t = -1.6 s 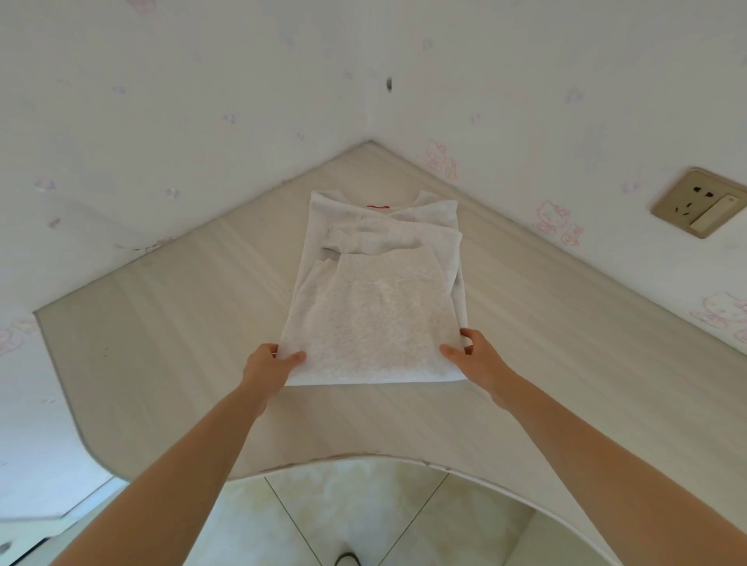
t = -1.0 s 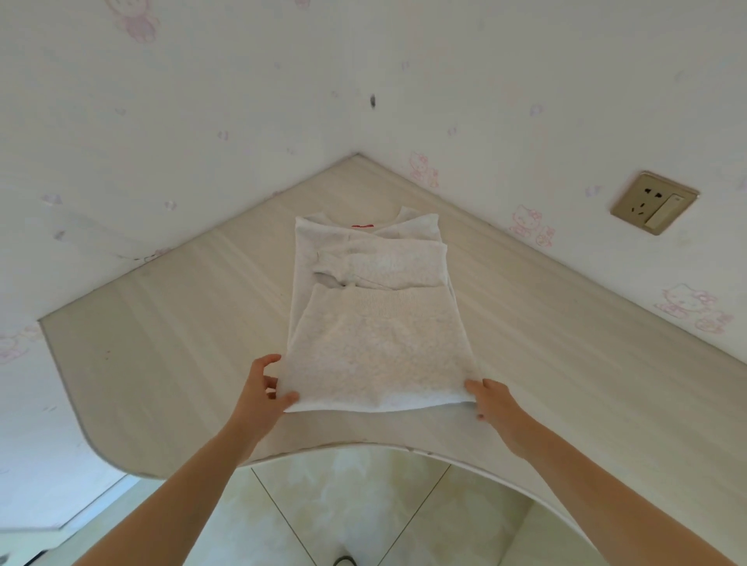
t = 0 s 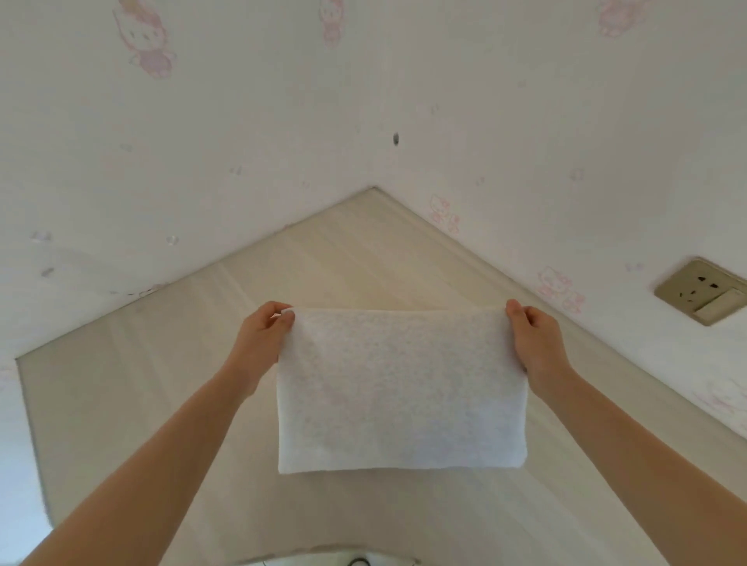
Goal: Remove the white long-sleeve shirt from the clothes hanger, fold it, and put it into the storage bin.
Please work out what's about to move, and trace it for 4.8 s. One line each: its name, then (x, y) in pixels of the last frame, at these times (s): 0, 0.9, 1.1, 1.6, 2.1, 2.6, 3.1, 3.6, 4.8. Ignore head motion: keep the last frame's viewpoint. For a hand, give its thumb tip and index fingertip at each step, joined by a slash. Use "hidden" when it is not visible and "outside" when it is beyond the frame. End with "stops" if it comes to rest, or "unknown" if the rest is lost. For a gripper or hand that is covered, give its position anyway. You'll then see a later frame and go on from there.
white long-sleeve shirt: (402, 387) (385, 370) (387, 375) (396, 393) (520, 486) outside outside outside outside
left hand: (291, 314)/(299, 319) (306, 337)/(282, 340) (307, 355)/(296, 376) (311, 358)/(312, 382) (429, 402)/(423, 425) outside outside outside outside
right hand: (512, 300)/(503, 329) (464, 330)/(480, 330) (469, 350)/(478, 369) (488, 375)/(481, 402) (675, 526)/(644, 551) outside unknown

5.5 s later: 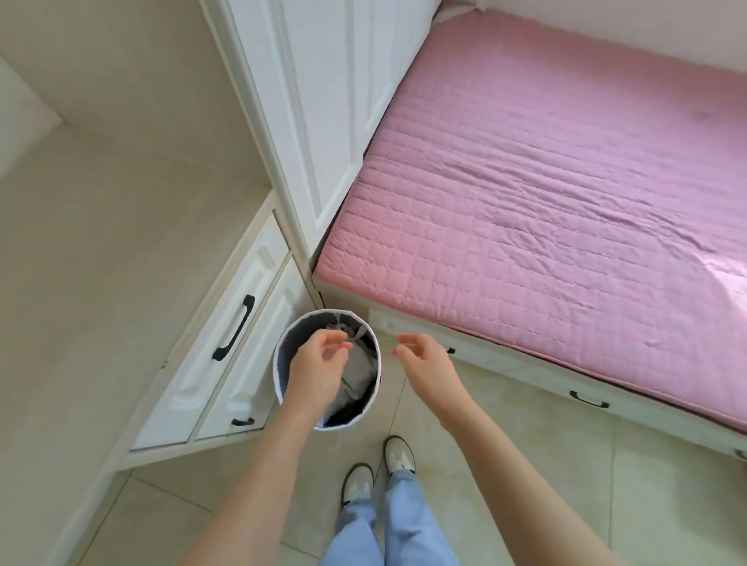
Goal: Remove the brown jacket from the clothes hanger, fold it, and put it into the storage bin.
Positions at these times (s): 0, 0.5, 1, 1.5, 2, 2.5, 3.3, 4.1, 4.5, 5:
left hand: (341, 349)/(348, 338) (542, 463)/(569, 478) outside unknown
right hand: (401, 346)/(397, 336) outside/(707, 545) unknown

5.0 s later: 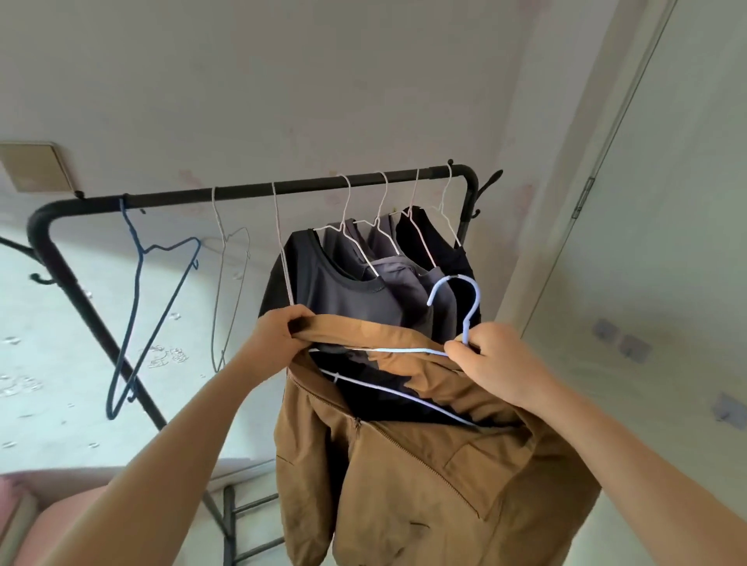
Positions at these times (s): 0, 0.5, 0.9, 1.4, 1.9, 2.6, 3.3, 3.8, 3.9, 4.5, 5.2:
brown jacket: (414, 467) (383, 468) (346, 470) (326, 465) (319, 457) (310, 464) (301, 462) (289, 481) (293, 485) (416, 527) outside
light blue clothes hanger: (455, 354) (467, 322) (425, 268) (378, 268) (340, 255) (331, 247) (330, 255) (317, 266) (317, 266) (317, 266) hidden
left hand: (305, 339)/(319, 328) (324, 346)/(337, 342) (320, 355)/(332, 346) (275, 370)/(280, 370) (252, 366)/(254, 365) (247, 372)/(250, 375) (222, 366)/(227, 369) (243, 363)/(251, 354) (253, 366)/(262, 356) (444, 398)/(463, 383) outside
right hand: (449, 344)/(488, 359) (460, 297)/(491, 324) (447, 226)/(425, 255) (370, 245)/(366, 252) (334, 232)/(332, 231) (326, 225)/(317, 226) (317, 229)/(318, 230) (334, 241)/(342, 259) (365, 259)/(366, 276) (575, 561)/(553, 546) unknown

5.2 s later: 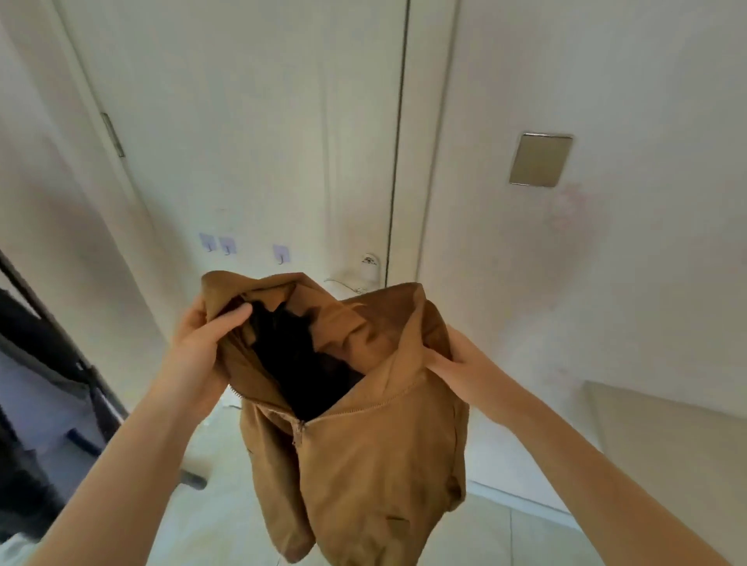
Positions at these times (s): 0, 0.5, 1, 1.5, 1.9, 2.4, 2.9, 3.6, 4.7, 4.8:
brown jacket: (356, 432) (587, 408) outside outside outside outside outside outside outside outside
left hand: (252, 307)/(255, 285) (479, 331)/(495, 299) (680, 374)/(683, 350) outside outside outside outside outside outside outside
right hand: (405, 338)/(400, 324) (709, 293)/(704, 275) outside unknown

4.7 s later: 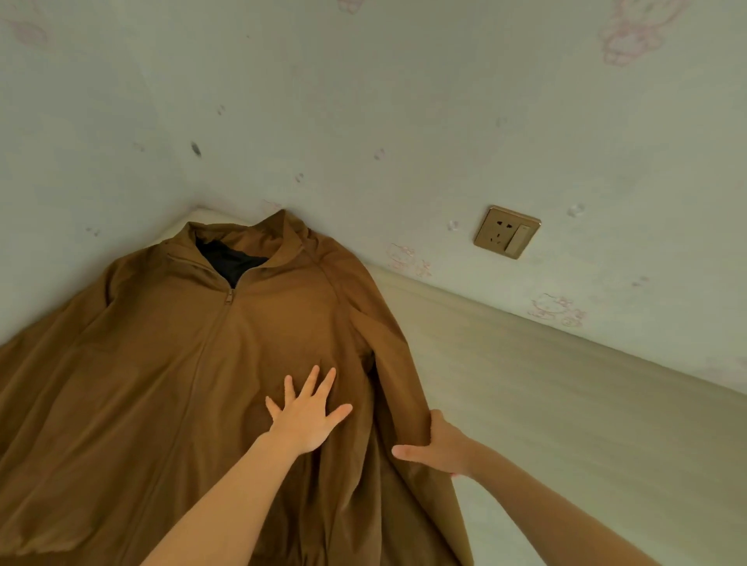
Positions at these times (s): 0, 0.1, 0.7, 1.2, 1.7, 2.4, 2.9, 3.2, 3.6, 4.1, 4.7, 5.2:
brown jacket: (198, 403) (198, 403) (245, 389) (266, 376) (286, 373) (268, 380) (222, 384) (206, 385) (203, 382) (209, 383) (209, 387) (196, 372)
left hand: (350, 401)/(332, 365) (350, 409)/(330, 369) (371, 413)/(350, 375) (405, 386)/(399, 341) (388, 411)/(401, 361) (396, 401)/(401, 364) (378, 319)/(348, 246) (212, 210)/(219, 210) (114, 258)/(118, 237) (61, 289)/(87, 288) (110, 317)/(88, 315) (55, 228)/(75, 228)
right hand: (387, 446)/(423, 415) (405, 472)/(425, 423) (560, 362)/(567, 350) (594, 440)/(628, 457) (610, 413)/(612, 403) (612, 378)/(596, 375) (380, 193)/(373, 186) (178, 146)/(178, 145) (342, 317)/(335, 288) (313, 260)/(319, 270) (260, 324)/(264, 295) (252, 249)/(247, 278)

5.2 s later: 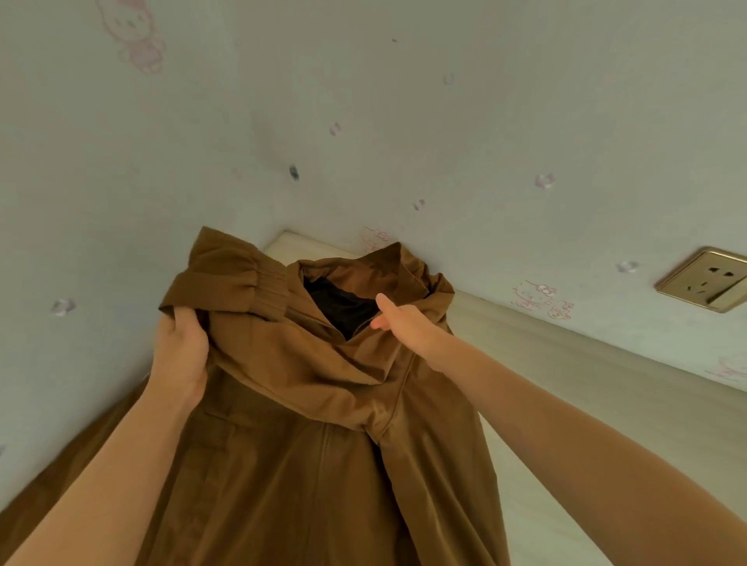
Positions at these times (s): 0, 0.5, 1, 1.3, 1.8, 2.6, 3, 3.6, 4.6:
brown jacket: (321, 449) (322, 452) (326, 442) (323, 442) (322, 446) (329, 459) (330, 519) (313, 536) (314, 524)
left hand: (179, 288)/(193, 281) (254, 300)/(266, 299) (264, 355)/(250, 330) (294, 432)/(285, 416) (320, 334)/(311, 336) (340, 442)/(335, 401) outside/(383, 563) outside outside
right hand: (380, 298)/(369, 330) (337, 276)/(335, 302) (363, 274)/(354, 276) (421, 363)/(432, 351) (441, 373)/(427, 340) (419, 470)/(372, 465) outside/(423, 551) (330, 521)/(346, 500) (352, 485)/(339, 432)

